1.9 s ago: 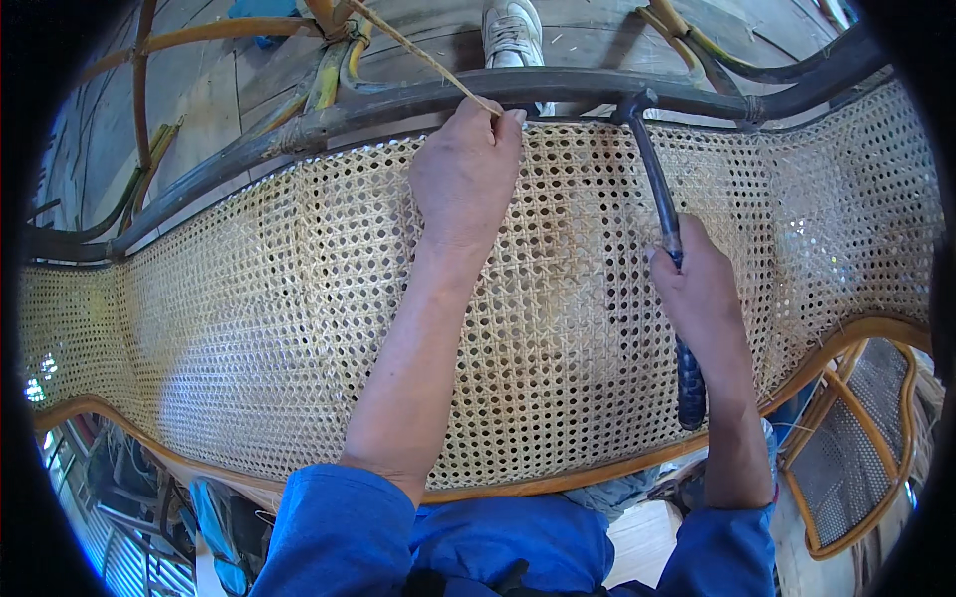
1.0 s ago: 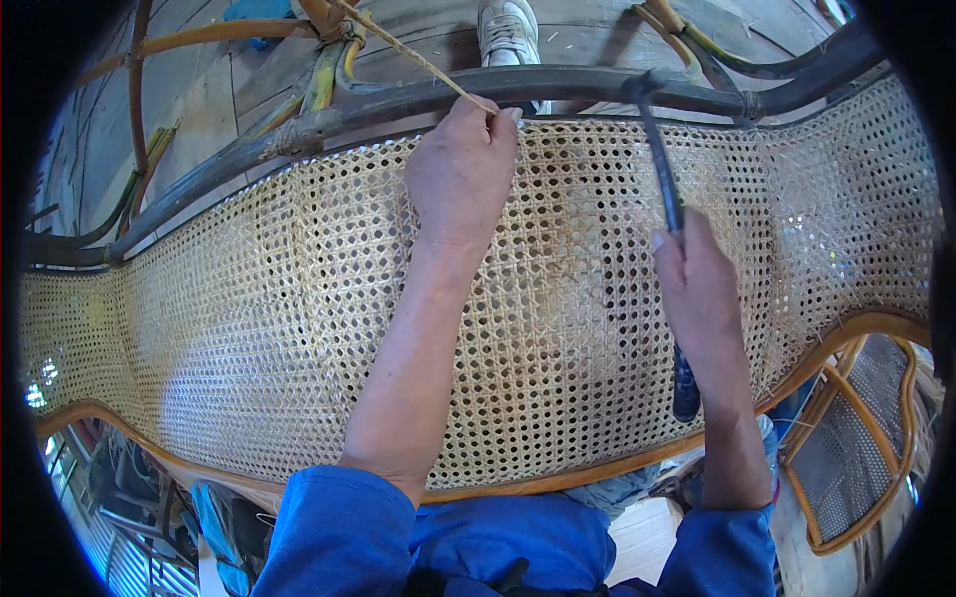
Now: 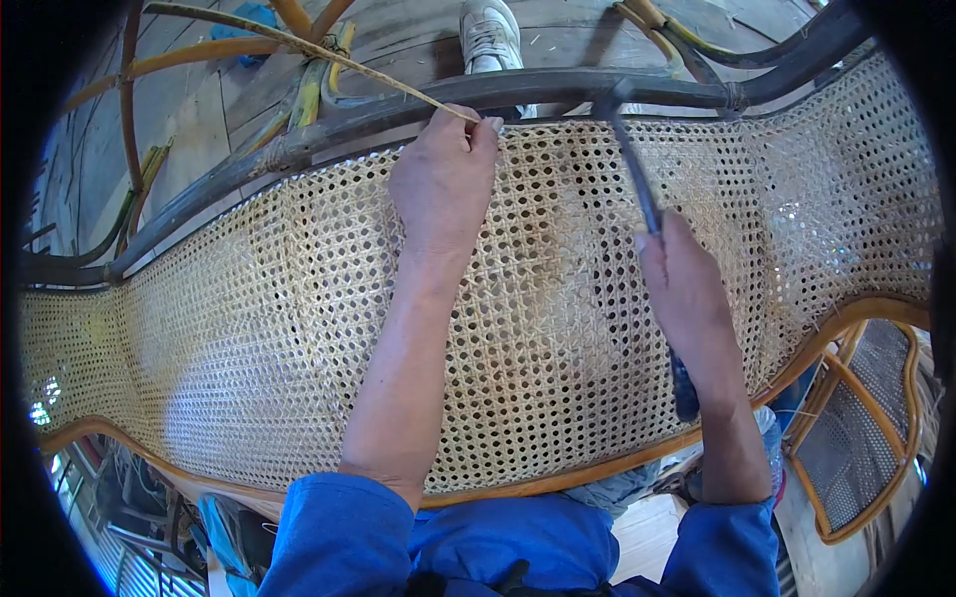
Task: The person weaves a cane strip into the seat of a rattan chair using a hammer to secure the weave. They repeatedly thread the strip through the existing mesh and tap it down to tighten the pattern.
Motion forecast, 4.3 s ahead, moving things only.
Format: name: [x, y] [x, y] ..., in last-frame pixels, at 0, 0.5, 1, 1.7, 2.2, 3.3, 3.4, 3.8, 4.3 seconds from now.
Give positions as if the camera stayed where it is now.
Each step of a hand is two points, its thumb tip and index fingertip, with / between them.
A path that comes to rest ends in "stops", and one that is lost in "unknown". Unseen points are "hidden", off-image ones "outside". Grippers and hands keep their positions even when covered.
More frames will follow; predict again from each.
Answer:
hammer with blue grip: [656, 231] [647, 228] [678, 227] [714, 225] [716, 235] stops
bunch of small wooden pegs: hidden hidden hidden [526, 281] [564, 319] hidden hidden hidden hidden
left hand: [493, 125]/[469, 127] [495, 126]/[470, 128] [495, 125]/[471, 129] [429, 218]/[545, 231] [488, 265]/[573, 277] [586, 331]/[598, 325] [579, 329]/[592, 337] [566, 333]/[596, 347] [591, 354]/[609, 315]
right hand: [640, 235]/[652, 243] [632, 236]/[646, 239] [660, 238]/[670, 224] [694, 269]/[695, 247] [576, 326]/[591, 293] [633, 431]/[633, 417] [637, 459]/[637, 446] [741, 450]/[741, 444] [599, 380]/[610, 364]

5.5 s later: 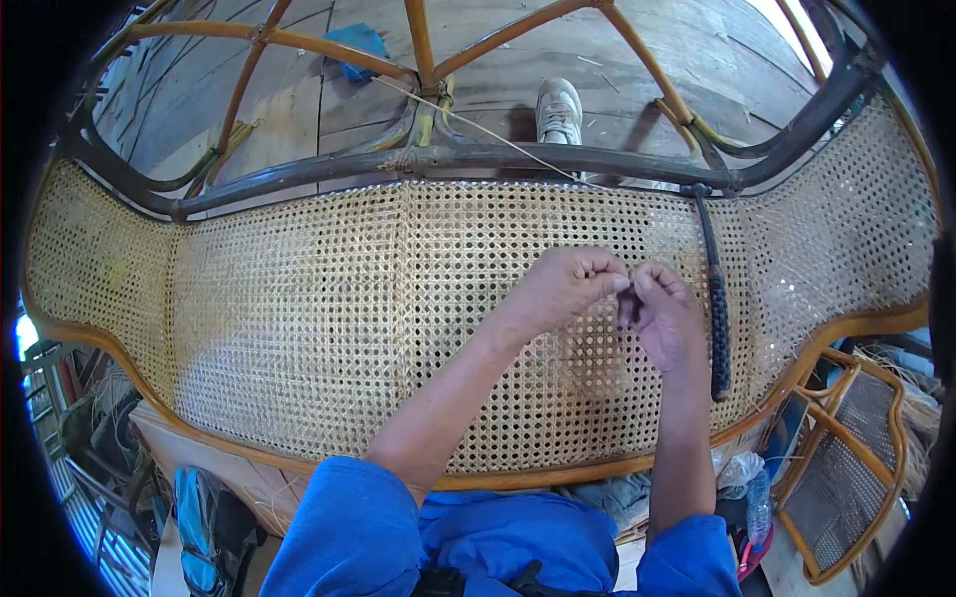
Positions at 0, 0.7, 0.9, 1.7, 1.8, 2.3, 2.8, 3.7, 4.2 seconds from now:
long thin cane strip: [497, 139] [524, 128] [527, 120] [500, 143] [503, 138] [504, 139] [504, 140] [541, 145] [562, 149]
left hand: [623, 286]/[625, 287] [561, 165]/[554, 162] [563, 164]/[558, 164] [584, 182]/[583, 177] [586, 183]/[585, 177] [589, 185]/[586, 180] [584, 182]/[582, 177] [506, 161]/[552, 180] [514, 168]/[562, 170]
right hand: [643, 277]/[634, 273] [617, 188]/[615, 179] [619, 188]/[617, 178] [615, 187]/[618, 175] [615, 188]/[618, 176] [616, 194]/[611, 179] [619, 195]/[609, 182] [623, 184]/[618, 167] [574, 222]/[572, 207]

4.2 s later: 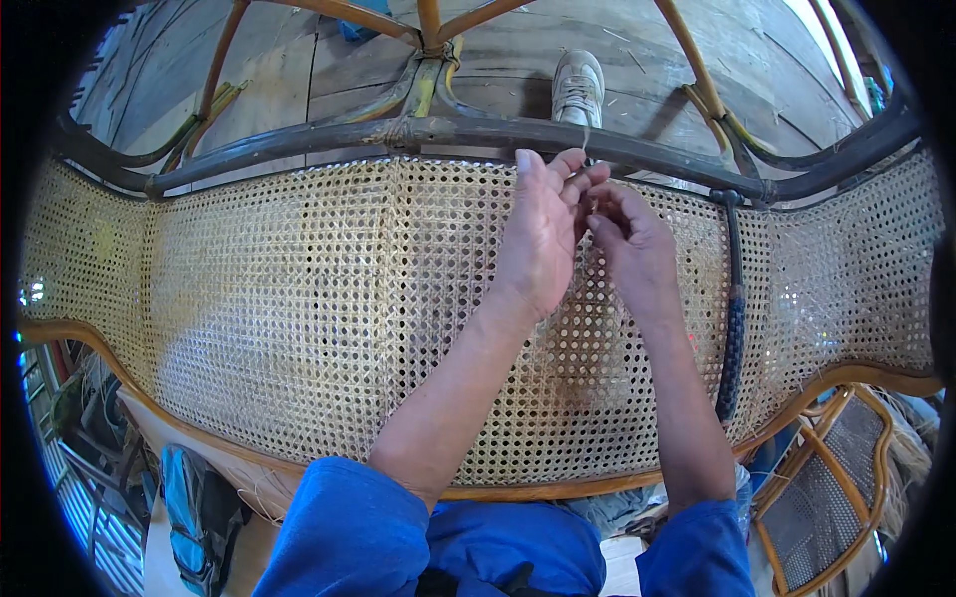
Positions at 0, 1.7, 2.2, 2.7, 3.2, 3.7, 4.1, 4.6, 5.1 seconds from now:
hammer with blue grip: [736, 298] [736, 298] [736, 298] [736, 298] [736, 298] [736, 298] [736, 298] [736, 300] [677, 300]
long thin cane strip: [587, 134] [493, 143] [480, 137] [496, 135] [503, 129] [482, 132] [604, 177] [505, 139] [563, 143]
left hand: [528, 153]/[584, 158] [552, 151]/[559, 147] [553, 156]/[569, 156] [596, 185]/[607, 184] [601, 185]/[612, 184] [583, 170]/[592, 169] [576, 172]/[574, 159] [576, 174]/[570, 161] [604, 175]/[580, 169]
right hand: [592, 219]/[590, 202] [636, 183]/[634, 177] [626, 177]/[627, 169] [629, 186]/[624, 169] [632, 190]/[621, 174] [639, 195]/[623, 173] [632, 196]/[626, 186] [732, 313]/[742, 296] [665, 314]/[665, 301]

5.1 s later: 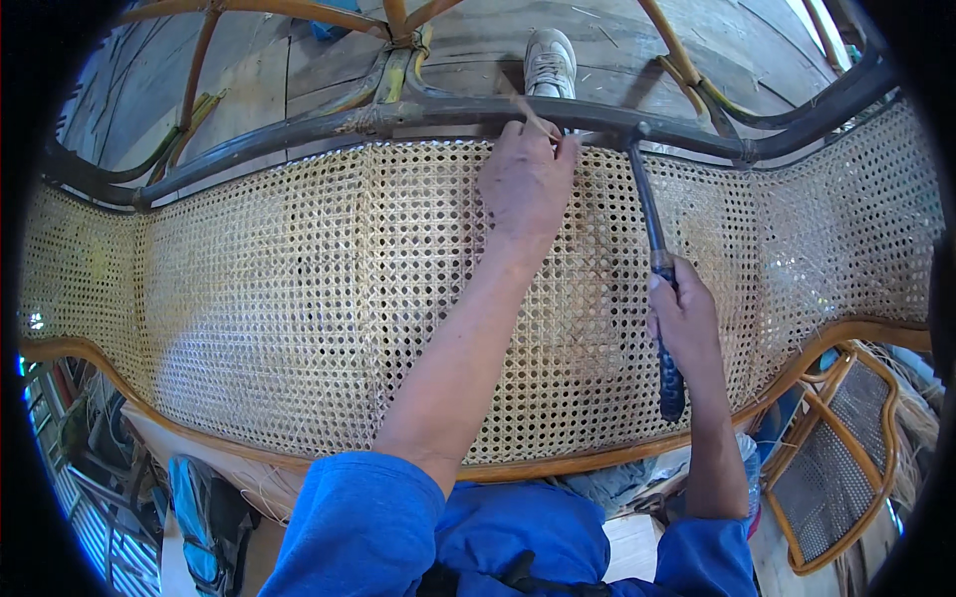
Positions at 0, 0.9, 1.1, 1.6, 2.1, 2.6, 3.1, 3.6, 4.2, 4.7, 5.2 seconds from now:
hammer with blue grip: [660, 261] [656, 256] [652, 256] [647, 253] [639, 254] [640, 253] [665, 255] [720, 276] [688, 281] [667, 260] [671, 254]
long thin cane strip: [532, 115] [565, 103] [559, 73] [571, 74] [556, 73] [557, 69] [515, 99] [513, 91] [510, 81] stops
left hand: [575, 143]/[551, 140] [571, 140]/[550, 139] [571, 142]/[550, 139] [570, 141]/[550, 139] [569, 140]/[549, 138] [573, 137]/[550, 134] [578, 174]/[574, 148] [662, 193]/[652, 152] [643, 195]/[623, 150] [617, 202]/[607, 169] [617, 204]/[607, 171]
right hand: [650, 278]/[650, 265] [642, 268]/[643, 265] [640, 267]/[642, 265] [635, 264]/[642, 261] [628, 264]/[635, 262] [630, 259]/[637, 259] [651, 261]/[654, 264] [703, 273]/[694, 281] [677, 279]/[668, 278] [655, 259]/[652, 266] [660, 254]/[661, 267]

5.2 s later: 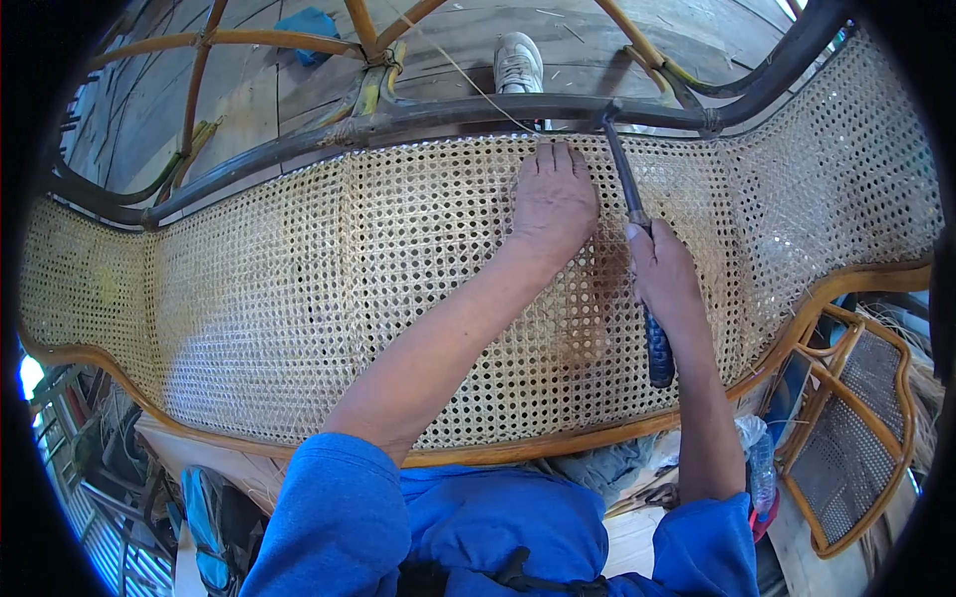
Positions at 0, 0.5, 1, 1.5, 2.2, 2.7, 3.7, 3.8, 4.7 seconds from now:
hammer with blue grip: [639, 225] [644, 225] [640, 219] [631, 219] [700, 235] stops
left hand: [584, 186]/[570, 156] [586, 185]/[571, 155] [587, 186]/[571, 155] [584, 189]/[570, 160] [574, 250]/[556, 198] [546, 294]/[543, 242] [550, 292]/[544, 241] [552, 293]/[546, 243] [641, 378]/[675, 422]
right hand: [630, 228]/[636, 243] [632, 227]/[639, 238] [630, 223]/[637, 238] [619, 222]/[628, 234] [745, 263]/[750, 254] [673, 442]/[679, 432] [670, 430]/[669, 428] [667, 432]/[665, 429] [648, 447]/[641, 439]

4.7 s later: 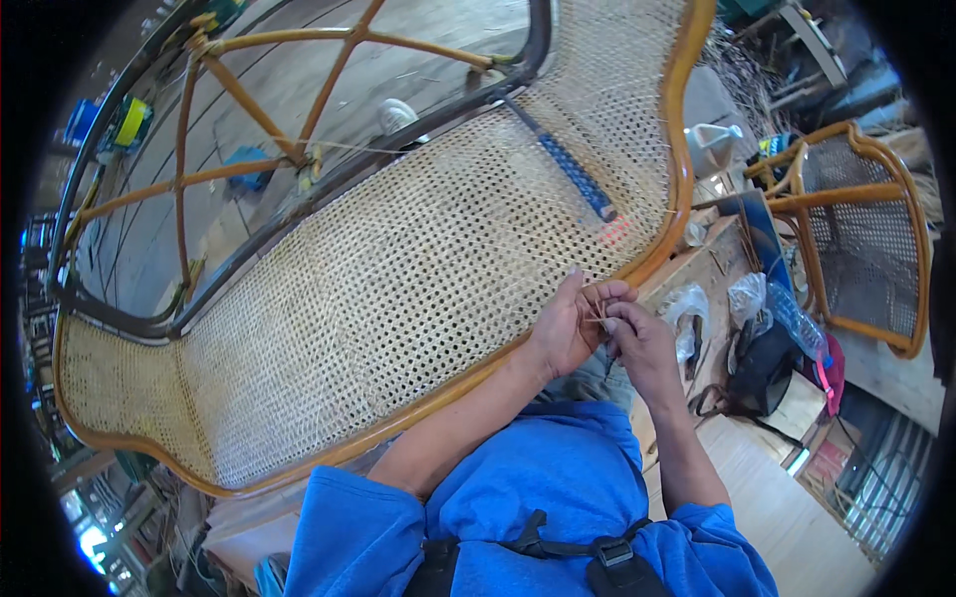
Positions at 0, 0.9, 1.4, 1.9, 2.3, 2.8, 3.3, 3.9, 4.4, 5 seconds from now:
large dark metal scissors: hidden hidden hidden hidden hidden hidden [629, 452] [658, 387] [659, 362] [623, 359]
bunch of small wooden pegs: [596, 313] [564, 318] [564, 332] hidden hidden hidden hidden hidden hidden hidden
left hand: [571, 269]/[625, 287] [534, 257]/[599, 276] [576, 284]/[590, 297] [582, 291]/[585, 299] [571, 299]/[573, 297] [580, 321]/[582, 328] [586, 323]/[585, 327] [599, 327]/[601, 327] [611, 336]/[612, 329] [613, 329]/[614, 320]
right hand: [614, 320]/[606, 318] [589, 306]/[584, 293] [601, 289]/[598, 284] [594, 283]/[590, 273] [593, 280]/[585, 284] [646, 312]/[638, 301] [635, 441]/[636, 437] [657, 411]/[657, 388] [638, 359]/[638, 349] [608, 356]/[616, 344]

